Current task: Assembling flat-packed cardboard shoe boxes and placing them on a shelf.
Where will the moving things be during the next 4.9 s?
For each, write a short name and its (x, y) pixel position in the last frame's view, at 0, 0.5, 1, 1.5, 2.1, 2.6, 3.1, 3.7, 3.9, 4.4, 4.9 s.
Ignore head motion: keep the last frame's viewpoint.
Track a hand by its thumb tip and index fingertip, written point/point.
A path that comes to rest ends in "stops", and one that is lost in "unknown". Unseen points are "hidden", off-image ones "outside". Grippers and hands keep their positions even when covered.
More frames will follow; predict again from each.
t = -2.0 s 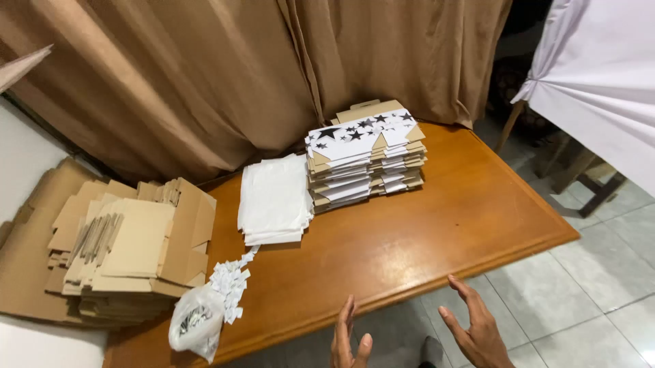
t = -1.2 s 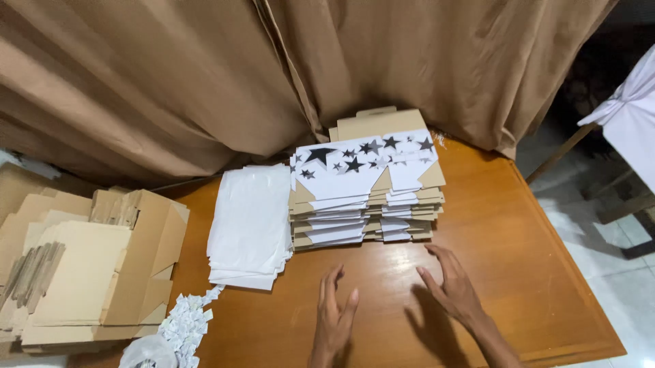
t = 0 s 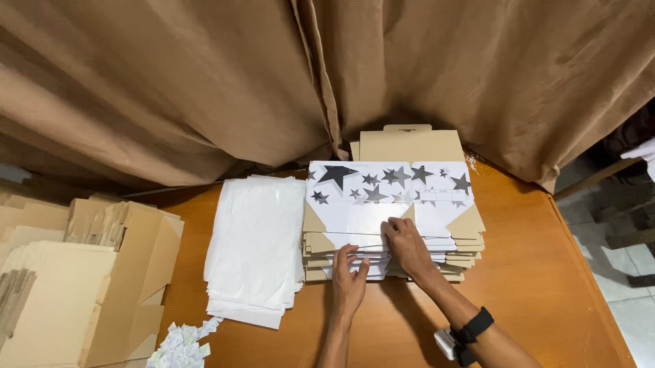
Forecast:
white star-patterned cardboard shoe box: (390, 194) (390, 195) (393, 242) (422, 339) outside (368, 367) (374, 364) (378, 354) (379, 357) (385, 367) (389, 363)
left hand: (367, 260)/(356, 246) (366, 264)/(357, 255) (353, 271)/(329, 259) (373, 360)/(372, 352) (347, 359)/(334, 331) outside/(321, 344) outside/(343, 332) (374, 364)/(354, 322) (377, 365)/(355, 319) outside/(359, 325) (387, 365)/(355, 320)
right hand: (389, 239)/(385, 224) (397, 240)/(391, 227) (444, 272)/(443, 267) outside outside outside outside/(397, 364) outside outside outside outside

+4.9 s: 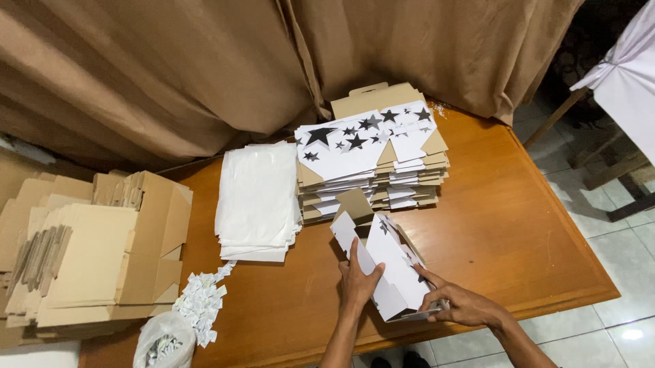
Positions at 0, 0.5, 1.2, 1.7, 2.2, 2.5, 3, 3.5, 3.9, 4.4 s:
left hand: (383, 267)/(354, 239) (366, 253)/(344, 235) (343, 258)/(318, 253) (349, 276)/(316, 265) (362, 281)/(346, 256) (360, 271)/(360, 243) (372, 272)/(365, 243) (398, 279)/(358, 246) (396, 276)/(359, 245) (364, 278)/(355, 246)
right hand: (427, 318)/(423, 313) (425, 288)/(423, 270) (437, 273)/(440, 257) (409, 277)/(415, 247) (410, 276)/(419, 248) (413, 276)/(422, 248) (412, 269)/(432, 246) (413, 268)/(431, 247) (413, 273)/(426, 248) (411, 275)/(419, 249)

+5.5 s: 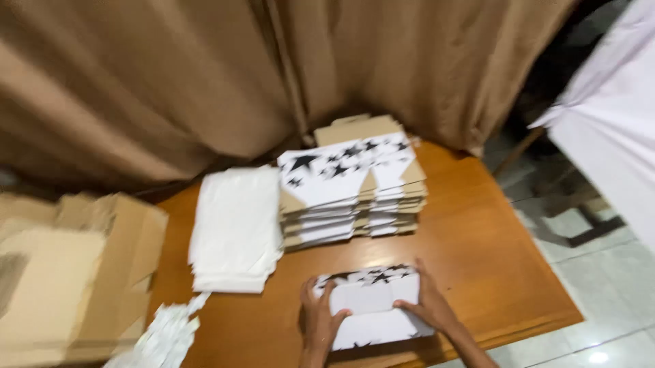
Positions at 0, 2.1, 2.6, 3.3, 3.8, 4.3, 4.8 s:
white star-patterned cardboard shoe box: (372, 307) (368, 289) (372, 283) (354, 218) stops
white tissue paper sheet: (236, 227) (236, 227) (236, 227) (236, 227) (236, 227) (241, 224) (222, 242)
left hand: (349, 314)/(334, 285) (331, 323)/(321, 310) (334, 322)/(322, 310) (244, 298)/(228, 291) (232, 276)/(224, 263) (229, 269)/(227, 256) (196, 267)/(156, 262)
right hand: (398, 302)/(417, 262) (414, 316)/(421, 291) (420, 306)/(425, 278) (262, 301)/(267, 272) (248, 279)/(251, 257) (258, 267)/(258, 263) (266, 233)/(268, 230)

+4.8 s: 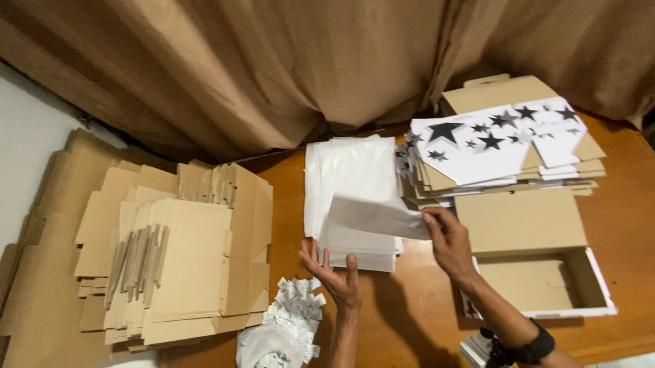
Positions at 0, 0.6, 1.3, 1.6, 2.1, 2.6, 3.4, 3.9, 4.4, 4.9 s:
white tissue paper sheet: (368, 227) (513, 250) (535, 278) (521, 271) (526, 272) (516, 277) (502, 278) (498, 281) stops
left hand: (352, 257)/(307, 249) (462, 262)/(434, 244) (476, 283)/(447, 275) (464, 278)/(440, 261) (500, 291)/(496, 258) (483, 282)/(495, 250) (477, 288)/(480, 260) (488, 310)/(472, 259) (490, 312)/(472, 261) (488, 298)/(474, 259)
right hand: (425, 220)/(421, 215) (592, 258)/(581, 253) (589, 273)/(591, 269) (582, 276)/(594, 266) (549, 281)/(534, 257) (535, 280)/(524, 247) (526, 281)/(513, 261) (526, 281)/(522, 255) (529, 282)/(525, 255) (523, 282)/(518, 255)

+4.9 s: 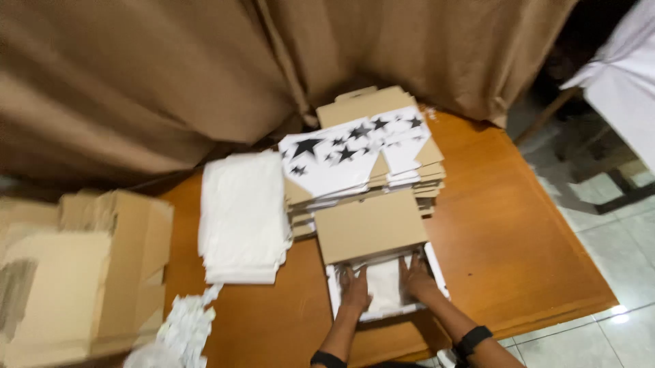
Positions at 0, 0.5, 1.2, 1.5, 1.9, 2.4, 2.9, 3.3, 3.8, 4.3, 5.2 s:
small white silica gel packet: hidden hidden hidden hidden hidden (189, 359) (207, 348) (302, 311) (368, 288) (368, 288) hidden
left hand: (371, 303)/(360, 266) (350, 306)/(338, 290) outside outside (216, 366)/(207, 360) (212, 366)/(205, 357) (221, 345)/(221, 345) (303, 309)/(303, 306) (351, 282)/(342, 269) (312, 259)/(297, 251) (290, 286)/(296, 266)
right hand: (409, 283)/(405, 257) (372, 303)/(372, 272) (247, 360)/(243, 333) outside/(204, 346) (199, 357)/(196, 342) (197, 355)/(199, 346) (222, 341)/(226, 337) (314, 307)/(318, 306) (394, 281)/(395, 264) (410, 246)/(419, 230) (442, 234)/(433, 227)

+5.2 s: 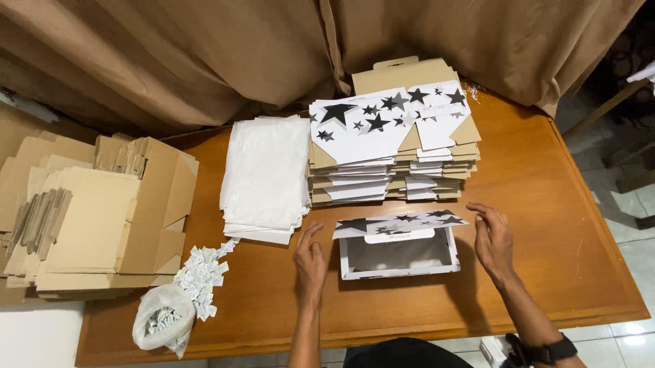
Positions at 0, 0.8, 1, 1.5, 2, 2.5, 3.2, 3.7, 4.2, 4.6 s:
left hand: (315, 243)/(323, 225) (375, 269)/(380, 255) (374, 271)/(382, 262) (373, 277)/(382, 268) (376, 276)/(383, 266) (381, 276)/(383, 268) (385, 274)/(384, 270) stops
right hand: (476, 216)/(467, 207) (410, 268)/(405, 253) (414, 267)/(408, 257) (416, 273)/(401, 262) (409, 275)/(400, 262) (406, 283)/(397, 262) (406, 280)/(394, 268) stops

